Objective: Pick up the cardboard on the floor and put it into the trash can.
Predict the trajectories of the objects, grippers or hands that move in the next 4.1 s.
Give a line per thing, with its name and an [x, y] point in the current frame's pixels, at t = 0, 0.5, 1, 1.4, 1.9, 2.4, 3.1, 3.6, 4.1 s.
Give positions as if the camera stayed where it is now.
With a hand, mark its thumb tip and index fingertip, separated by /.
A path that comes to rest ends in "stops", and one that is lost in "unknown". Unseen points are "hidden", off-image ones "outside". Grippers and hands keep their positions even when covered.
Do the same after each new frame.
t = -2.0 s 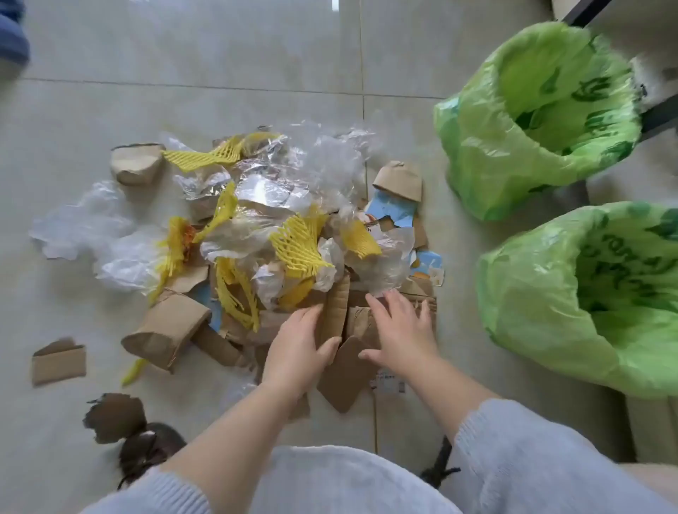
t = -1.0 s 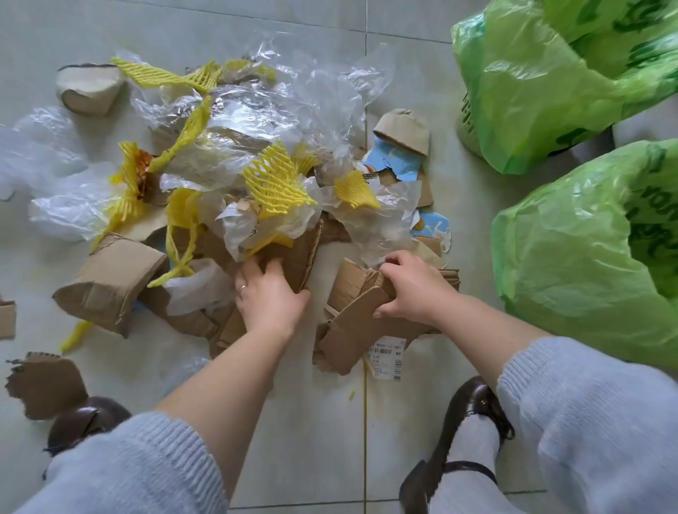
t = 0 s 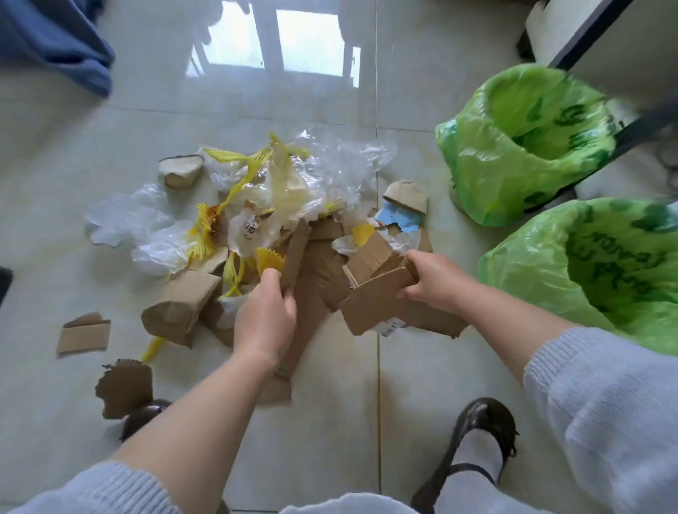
narrow brown cardboard strip: [296, 254] [309, 159] outside outside [660, 235] [636, 270] [593, 271] stops
bunch of corrugated cardboard scraps: [383, 291] [529, 240] outside outside outside outside [617, 289] stops
left hand: [287, 285]/[279, 288] [311, 191]/[308, 169] outside outside [668, 286]/outside [667, 271]/outside [645, 232]/[628, 210] [388, 205]/[384, 193] [313, 308]/[293, 287]
right hand: [394, 294]/[403, 274] [561, 208]/[555, 188] outside outside [669, 266]/[659, 257] outside outside [464, 248]/[458, 224] [420, 296]/[428, 275]

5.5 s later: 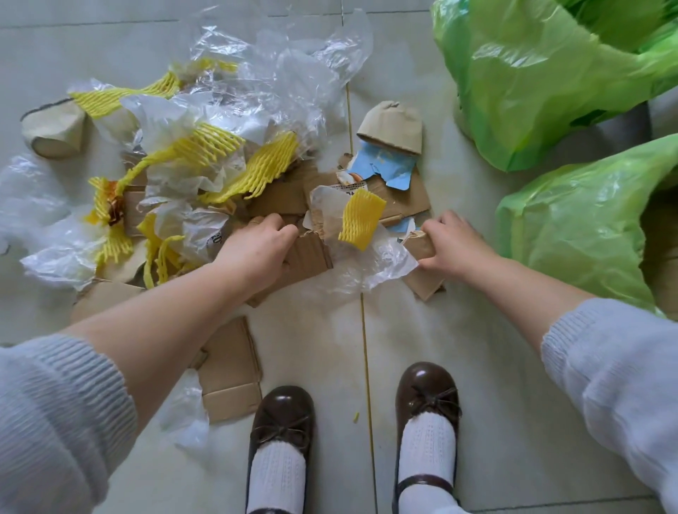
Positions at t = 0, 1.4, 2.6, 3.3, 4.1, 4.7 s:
rectangular brown cardboard piece: [291, 263] [273, 221] [217, 177] [232, 134] hidden outside
bunch of tan cardboard pieces with label: [424, 265] [362, 178] [370, 153] [392, 142] outside outside
left hand: [286, 263]/[282, 238] [289, 211]/[285, 193] [254, 139]/[234, 122] [252, 108]/[229, 85] unknown
right hand: [412, 263]/[422, 233] [357, 180]/[344, 162] [387, 157]/[387, 140] [409, 145]/[411, 138] outside outside

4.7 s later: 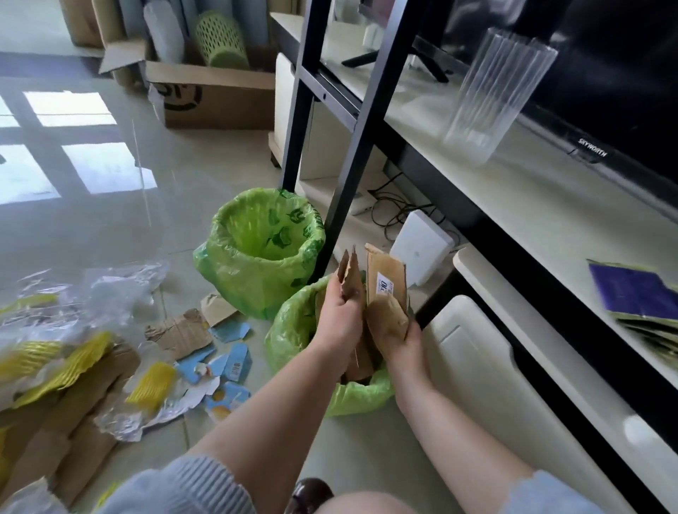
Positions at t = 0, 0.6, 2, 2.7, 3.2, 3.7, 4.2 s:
rectangular brown cardboard piece: [351, 291] [341, 332] hidden hidden hidden hidden hidden
bunch of tan cardboard pieces with label: [386, 297] [357, 333] hidden hidden hidden hidden hidden
large notched brown cardboard piece: [90, 408] [90, 408] [90, 408] [90, 408] [83, 428] [60, 391] [59, 379]
blue printed carton with cardboard scraps: [227, 394] hidden [225, 398] [233, 394] [236, 368] [220, 310] [179, 320]
left hand: [362, 290]/[362, 265] [339, 309]/[352, 310] [97, 450]/[95, 442] [81, 437]/[51, 410] [93, 431]/[63, 431] [67, 396]/[64, 392] [58, 380]/[54, 377]
right hand: [380, 326]/[385, 314] [365, 335]/[361, 343] [220, 414]/[233, 379] [236, 419]/[246, 407] [236, 384]/[247, 371] [215, 322]/[218, 321] [173, 328]/[184, 325]

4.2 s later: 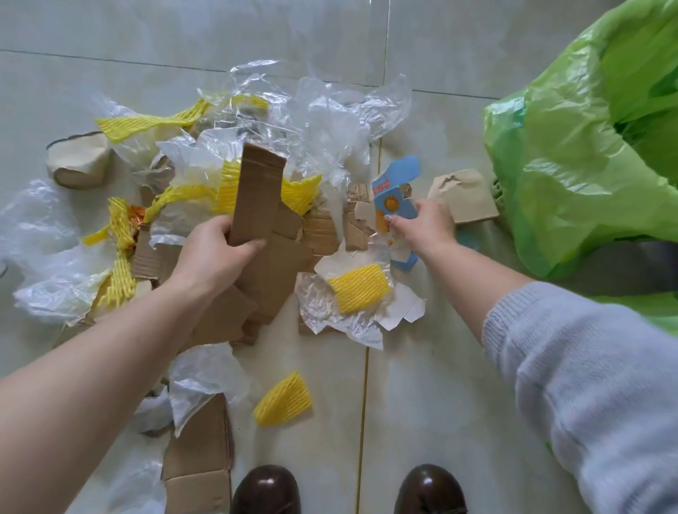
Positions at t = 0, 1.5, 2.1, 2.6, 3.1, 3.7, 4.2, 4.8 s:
large notched brown cardboard piece: [265, 238] [231, 91] hidden outside outside outside hidden hidden
blue printed carton with cardboard scraps: [394, 201] [580, 170] hidden outside outside outside hidden hidden
bunch of flat brown cardboard scraps: [198, 456] [198, 456] [198, 456] [198, 456] [198, 456] [198, 456] [198, 456] [227, 474]
white card with brown cardboard scraps: [400, 304] [400, 304] [400, 304] [400, 304] [400, 304] [400, 304] [384, 294] [375, 282]
left hand: [261, 233]/[257, 224] [252, 93]/[256, 84] unknown
right hand: [386, 212]/[396, 210] [545, 190]/[583, 170] unknown

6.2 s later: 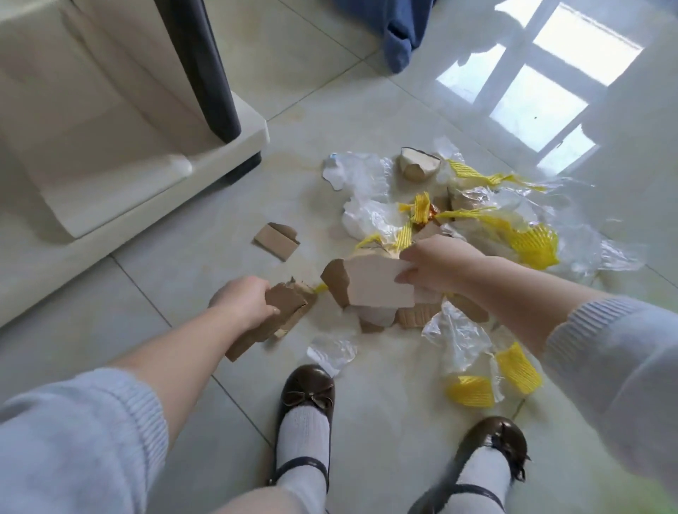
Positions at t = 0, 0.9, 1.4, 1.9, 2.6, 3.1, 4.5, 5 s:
bunch of flat brown cardboard scraps: [270, 316] [282, 307] [274, 249] [282, 246] [277, 248] [341, 197] outside outside
white card with brown cardboard scraps: [378, 281] [339, 273] [382, 195] [429, 218] [430, 239] [528, 191] outside outside
left hand: [282, 305]/[270, 298] [292, 294]/[285, 282] [280, 248]/[282, 241] [286, 249]/[296, 236] [283, 249]/[288, 236] [348, 196]/[344, 184] outside outside
right hand: [395, 274]/[412, 272] [353, 253]/[354, 245] [392, 179]/[394, 174] [434, 208]/[432, 213] [432, 230]/[447, 242] [554, 165]/[542, 178] unknown

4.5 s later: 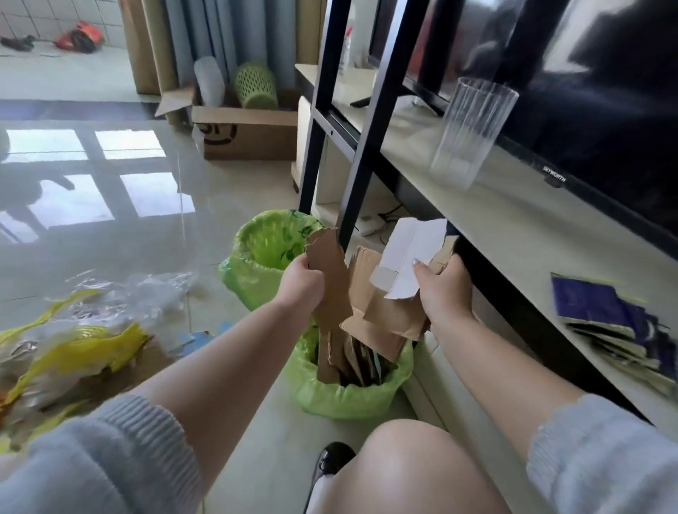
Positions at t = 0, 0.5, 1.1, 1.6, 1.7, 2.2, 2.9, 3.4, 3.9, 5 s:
bunch of flat brown cardboard scraps: [329, 281] [315, 307] [344, 295] [353, 305] [353, 300] [342, 306] [340, 317] [316, 330] [316, 330] hidden
white card with brown cardboard scraps: [400, 278] [366, 301] [426, 288] [383, 316] [376, 314] [361, 320] [353, 335] [342, 334] [342, 334] hidden
left hand: [314, 285]/[334, 262] [303, 315]/[314, 288] [334, 304]/[343, 276] [352, 315]/[360, 296] [358, 308]/[354, 289] [343, 307]/[346, 295] [348, 330]/[336, 306] [304, 329]/[292, 312] [95, 395]/[94, 389] [160, 370]/[141, 374]
right hand: [418, 257]/[429, 257] [373, 298]/[378, 296] [436, 284]/[434, 287] [387, 323]/[392, 325] [377, 322]/[383, 328] [362, 324]/[362, 329] [338, 349]/[356, 338] [321, 308]/[343, 267] [195, 357]/[206, 329] [232, 343]/[246, 336]

